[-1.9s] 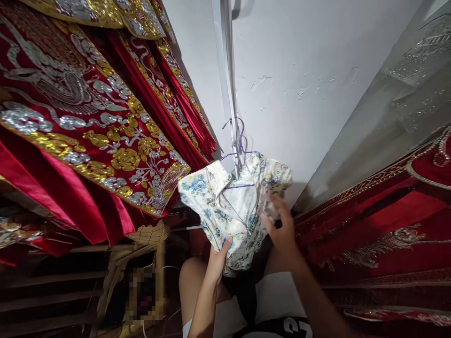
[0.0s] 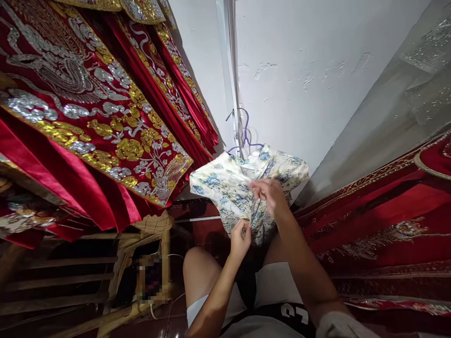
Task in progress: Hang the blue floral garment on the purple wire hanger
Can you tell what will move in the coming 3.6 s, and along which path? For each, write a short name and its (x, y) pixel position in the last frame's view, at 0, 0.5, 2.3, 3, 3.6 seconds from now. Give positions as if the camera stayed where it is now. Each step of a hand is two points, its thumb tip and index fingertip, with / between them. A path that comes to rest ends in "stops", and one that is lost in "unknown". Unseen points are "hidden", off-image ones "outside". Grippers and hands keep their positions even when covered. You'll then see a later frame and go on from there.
blue floral garment: (245, 190) (249, 191) (257, 251) (247, 221) (238, 205)
purple wire hanger: (245, 152) (245, 152) (245, 152) (245, 152) (257, 160)
left hand: (251, 224)/(252, 231) (238, 183)/(239, 173) (239, 231)/(237, 246) (222, 221)/(221, 228) (200, 172)/(206, 166)
right hand: (252, 183)/(249, 191) (251, 177)/(246, 188) (252, 248)/(255, 245) (258, 174)/(250, 158) (271, 191)/(267, 192)

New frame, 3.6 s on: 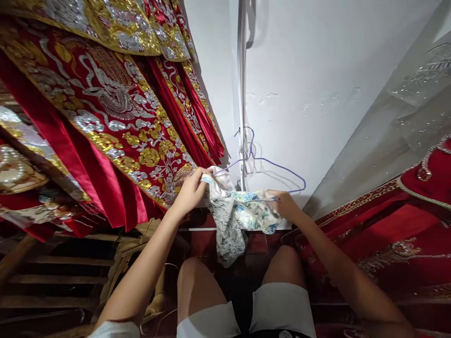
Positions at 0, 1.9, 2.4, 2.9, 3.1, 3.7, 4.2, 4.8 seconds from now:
blue floral garment: (238, 214) hidden (230, 210) (234, 213) (228, 213) (243, 198) (243, 201) (240, 196)
purple wire hanger: (257, 173) hidden hidden (241, 170) stops
right hand: (271, 203)/(267, 204) (266, 273)/(246, 214) (267, 244)/(247, 241) (241, 240)/(241, 250) (240, 237)/(242, 248) (244, 239)/(245, 249) (248, 173)/(243, 181) (249, 199)/(250, 209)

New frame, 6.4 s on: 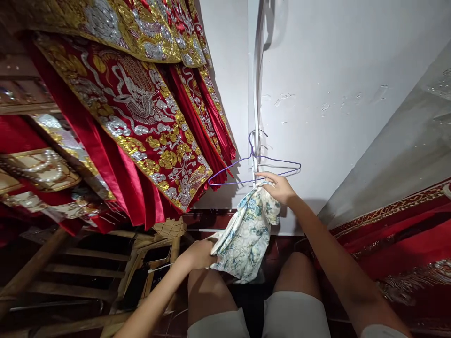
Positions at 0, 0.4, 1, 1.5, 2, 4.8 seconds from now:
blue floral garment: (248, 235) (254, 226) (251, 226) (256, 227) (265, 217) (252, 199)
purple wire hanger: (254, 167) (254, 167) (274, 178) (270, 175) (266, 172) (265, 158)
left hand: (216, 260)/(214, 257) (212, 227)/(212, 224) (225, 178)/(227, 169) (238, 172)/(240, 178) (237, 173)/(239, 178) (228, 214)/(230, 209)
right hand: (263, 185)/(253, 175) (278, 186)/(272, 185) (270, 202)/(264, 202) (286, 196)/(281, 182) (311, 189)/(311, 182) (325, 175)/(318, 181)

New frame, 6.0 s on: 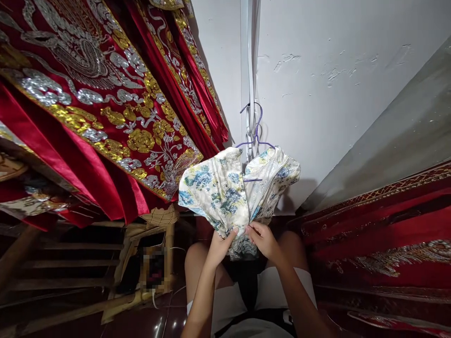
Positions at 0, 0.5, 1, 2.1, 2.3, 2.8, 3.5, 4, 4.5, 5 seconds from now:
blue floral garment: (238, 197) (254, 188) (257, 190) (261, 195) (264, 220) (254, 234) (236, 228) (249, 207) (241, 204) (259, 203)
purple wire hanger: (254, 156) (254, 156) (254, 156) (254, 156) (254, 156) (254, 156) (254, 156) (254, 156) (269, 165) (267, 154)
left hand: (237, 229)/(231, 219) (251, 230)/(250, 236) (256, 217)/(257, 211) (221, 201)/(221, 206) (246, 215)/(248, 220) (250, 229)/(250, 230) (207, 227)/(206, 233) (216, 176)/(217, 180) (201, 167)/(203, 169) (218, 167)/(226, 165)
right hand: (246, 225)/(249, 237) (248, 216)/(250, 227) (257, 172)/(254, 183) (259, 218)/(259, 231) (269, 212)/(266, 224) (257, 215)/(257, 210) (268, 189)/(261, 187) (284, 192)/(284, 195) (274, 193)/(273, 196) (308, 180)/(316, 160)

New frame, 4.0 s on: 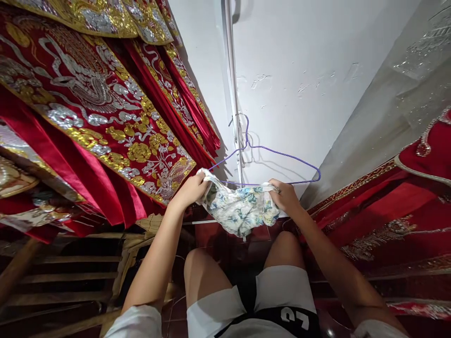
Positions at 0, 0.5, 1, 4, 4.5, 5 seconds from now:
blue floral garment: (240, 207) (231, 204) (248, 202) (230, 203) (222, 199) (240, 189)
purple wire hanger: (256, 164) (248, 166) (251, 157) (226, 155) stops
left hand: (208, 180)/(210, 184) (193, 172)/(195, 174) (208, 172)/(216, 169) unknown
right hand: (270, 191)/(270, 194) (261, 192)/(261, 195) (290, 178)/(296, 160) (245, 221)/(247, 236) (243, 219)/(245, 232) (237, 185)/(237, 195)

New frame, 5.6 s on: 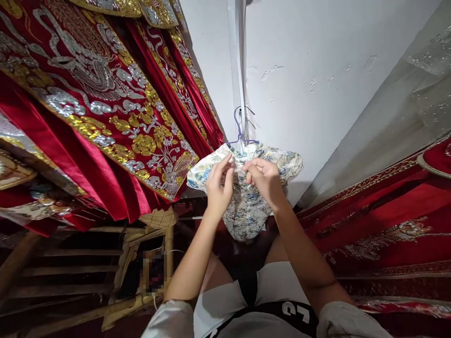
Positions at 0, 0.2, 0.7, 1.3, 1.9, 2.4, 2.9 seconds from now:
blue floral garment: (245, 188) (245, 189) (230, 186) (244, 206) (250, 232) (234, 221) (241, 207)
left hand: (233, 173)/(236, 164) (243, 162)/(244, 165) unknown
right hand: (245, 164)/(244, 173) (248, 164)/(247, 173) (242, 202)/(245, 210) (254, 219)/(258, 228) (245, 219)/(247, 217) (250, 183)/(241, 173) (264, 182)/(257, 180)

